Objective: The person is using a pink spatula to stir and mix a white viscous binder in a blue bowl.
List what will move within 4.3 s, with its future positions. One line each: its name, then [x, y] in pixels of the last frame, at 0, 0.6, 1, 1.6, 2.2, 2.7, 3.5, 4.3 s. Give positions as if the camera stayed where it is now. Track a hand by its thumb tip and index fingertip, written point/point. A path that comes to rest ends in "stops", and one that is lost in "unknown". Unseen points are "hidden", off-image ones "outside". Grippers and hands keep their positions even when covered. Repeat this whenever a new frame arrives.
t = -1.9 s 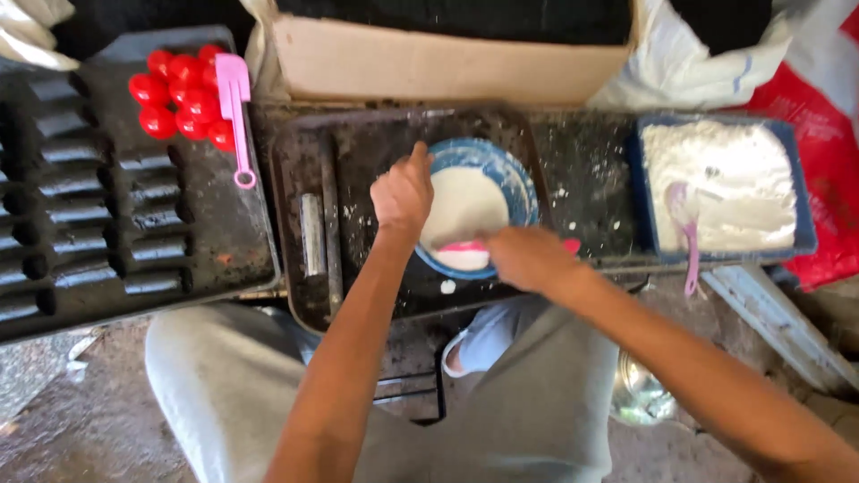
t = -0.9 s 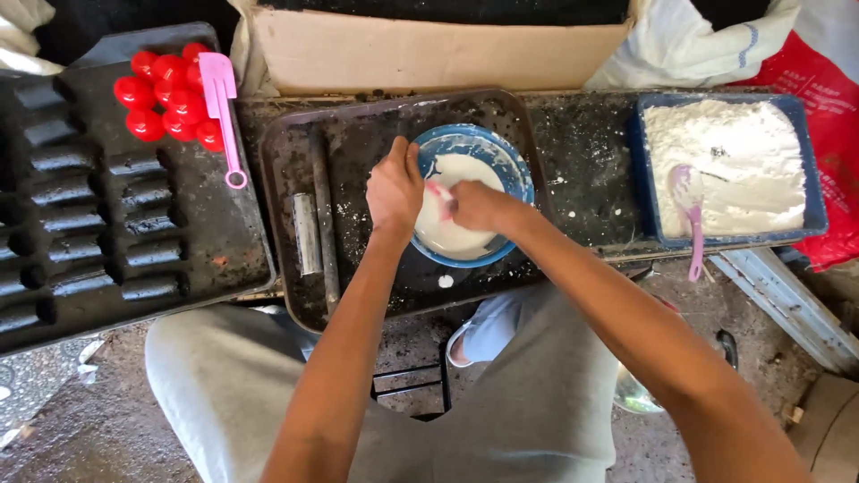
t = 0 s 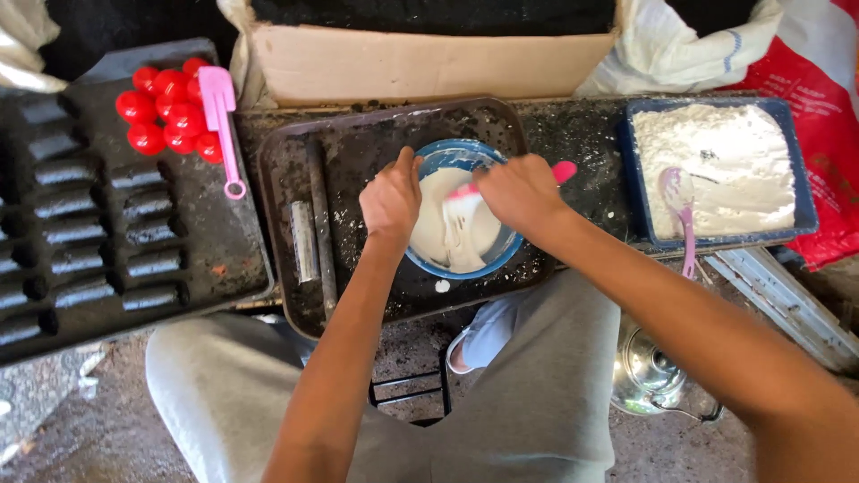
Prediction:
bright pink mixing spatula: [489, 188] [444, 201] [470, 245] [502, 184] [442, 213] [496, 229] [458, 209] [509, 234]
right hand: [501, 188]/[501, 197] [443, 219]/[455, 219] [479, 259]/[488, 263] [515, 200]/[517, 207] [440, 227]/[446, 229] [502, 242]/[508, 246] [465, 222]/[473, 224] [534, 241]/[515, 233]

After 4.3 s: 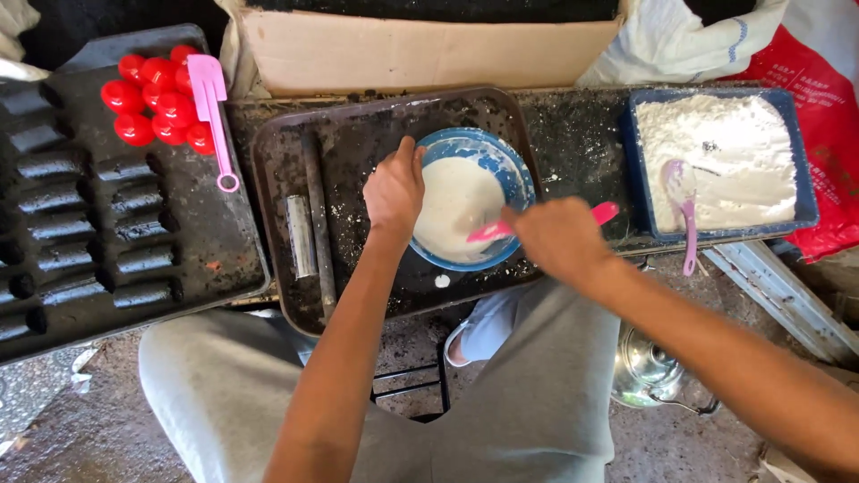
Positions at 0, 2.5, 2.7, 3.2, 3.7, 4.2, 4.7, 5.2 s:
bright pink mixing spatula: [513, 228] [504, 166] [504, 166] [502, 172] [486, 175] [505, 214] [485, 233] [456, 208]
round blue bowl: [467, 199] [478, 184] [471, 195] [469, 195] [465, 196] [467, 199] [468, 197] [467, 188]
right hand: [538, 235]/[519, 226] [436, 76]/[441, 86] [483, 138]/[484, 132] [495, 188]/[501, 177] [485, 182]/[486, 168] [523, 226]/[513, 216] [504, 252]/[508, 255] [476, 231]/[479, 235]

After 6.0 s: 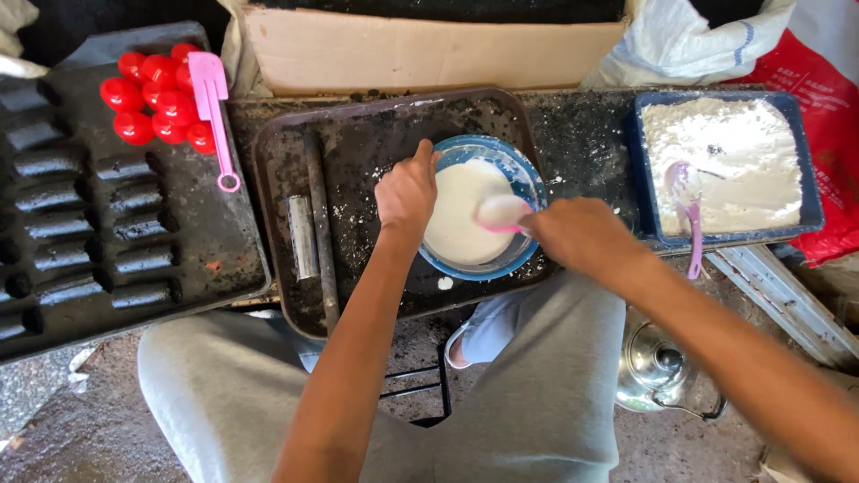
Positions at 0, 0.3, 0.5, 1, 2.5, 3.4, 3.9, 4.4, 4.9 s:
bright pink mixing spatula: [521, 221] [525, 213] [520, 217] [499, 220] [485, 166] [502, 212] [493, 156] [506, 239] [488, 148]
round blue bowl: [479, 207] [477, 208] [476, 207] [477, 206] [467, 195] stops
left hand: [438, 157]/[430, 150] [438, 159]/[430, 148] [438, 157]/[427, 147] [440, 155]/[430, 150] [421, 146]/[412, 143] stops
right hand: [539, 231]/[539, 237] [557, 215]/[563, 226] [551, 226]/[560, 234] [506, 224]/[507, 234] [483, 180]/[479, 176] [530, 214]/[495, 209] [492, 176]/[489, 176] [502, 247]/[489, 239] [495, 153]/[493, 166]

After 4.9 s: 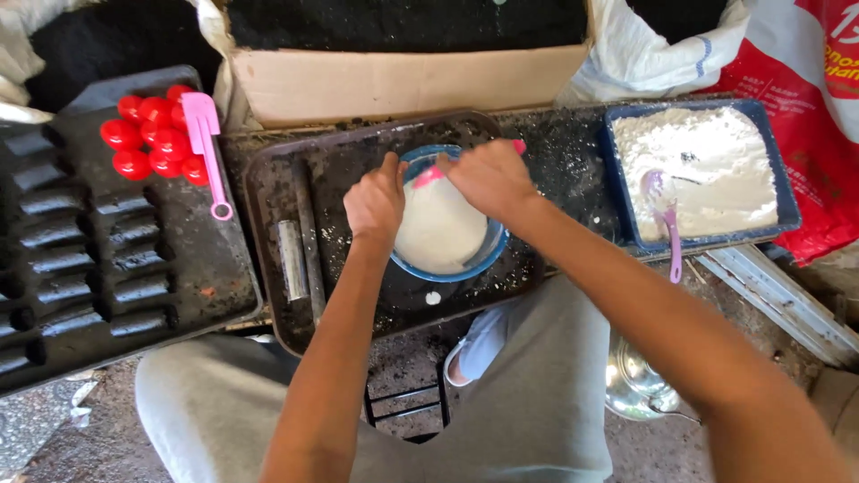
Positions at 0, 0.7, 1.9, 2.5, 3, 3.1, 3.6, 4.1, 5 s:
bright pink mixing spatula: [450, 168] [456, 225] [487, 191] [443, 226] [486, 180] [501, 178] [459, 177] [431, 219] [448, 178]
right hand: [469, 172]/[468, 185] [461, 241]/[463, 240] [494, 203]/[498, 205] [445, 239]/[452, 245] [497, 191]/[499, 202] [512, 186]/[516, 192] [462, 197]/[481, 188] [437, 230]/[442, 234] [455, 184]/[456, 189]

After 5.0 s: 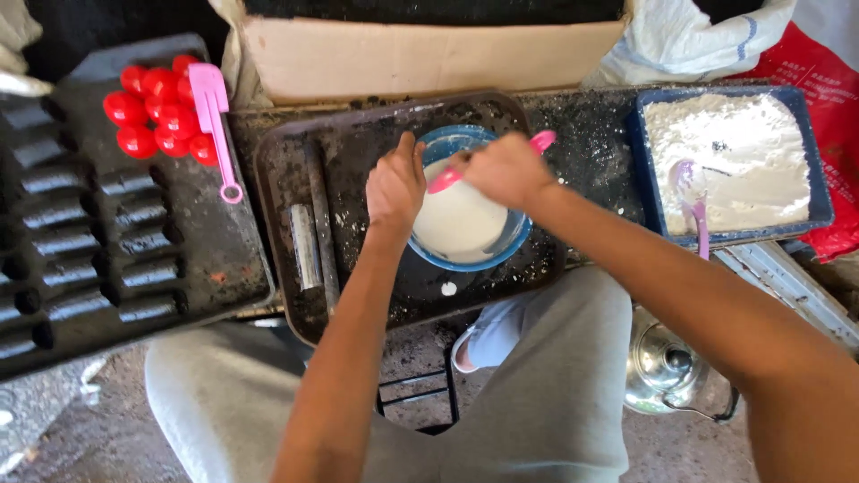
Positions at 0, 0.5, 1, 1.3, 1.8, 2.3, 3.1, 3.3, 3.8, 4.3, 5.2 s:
bright pink mixing spatula: [472, 165] [509, 182] [477, 222] [454, 214] [531, 188] [490, 160] [471, 222] [503, 222] [476, 163] [502, 205] [511, 204]
right hand: [480, 172]/[480, 177] [520, 193]/[523, 197] [471, 252]/[482, 236] [448, 232]/[461, 225] [543, 194]/[544, 199] [498, 181]/[503, 186] [474, 231]/[470, 228] [518, 230]/[499, 226] [478, 167]/[473, 163] [507, 218]/[513, 219] [524, 222]/[527, 221]

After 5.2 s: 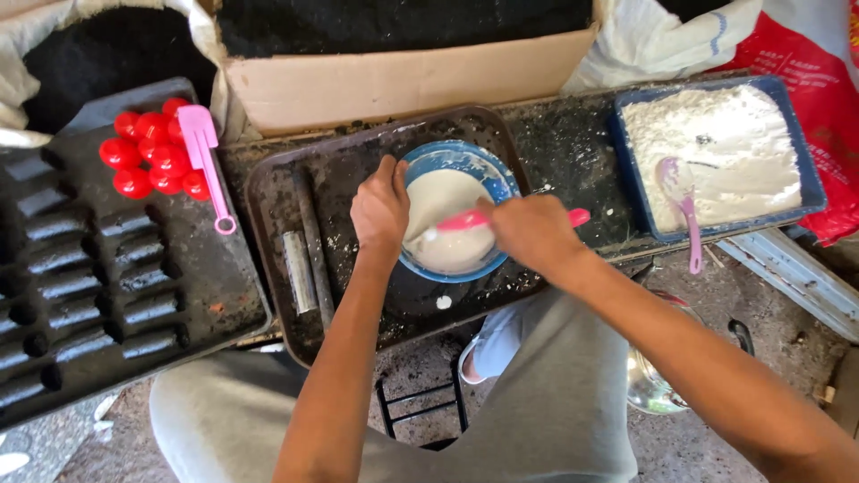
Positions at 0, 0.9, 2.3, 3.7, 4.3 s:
bright pink mixing spatula: [491, 217] [433, 207] [432, 213] [463, 211] [468, 225]
left hand: [404, 166]/[401, 177] [401, 165]/[398, 174] [401, 163]/[395, 169] [377, 203]/[381, 208] [383, 188]/[383, 184]
right hand: [506, 234]/[509, 233] [439, 222]/[446, 221] [442, 225]/[443, 221] [474, 229]/[481, 225] [480, 244]/[482, 245]

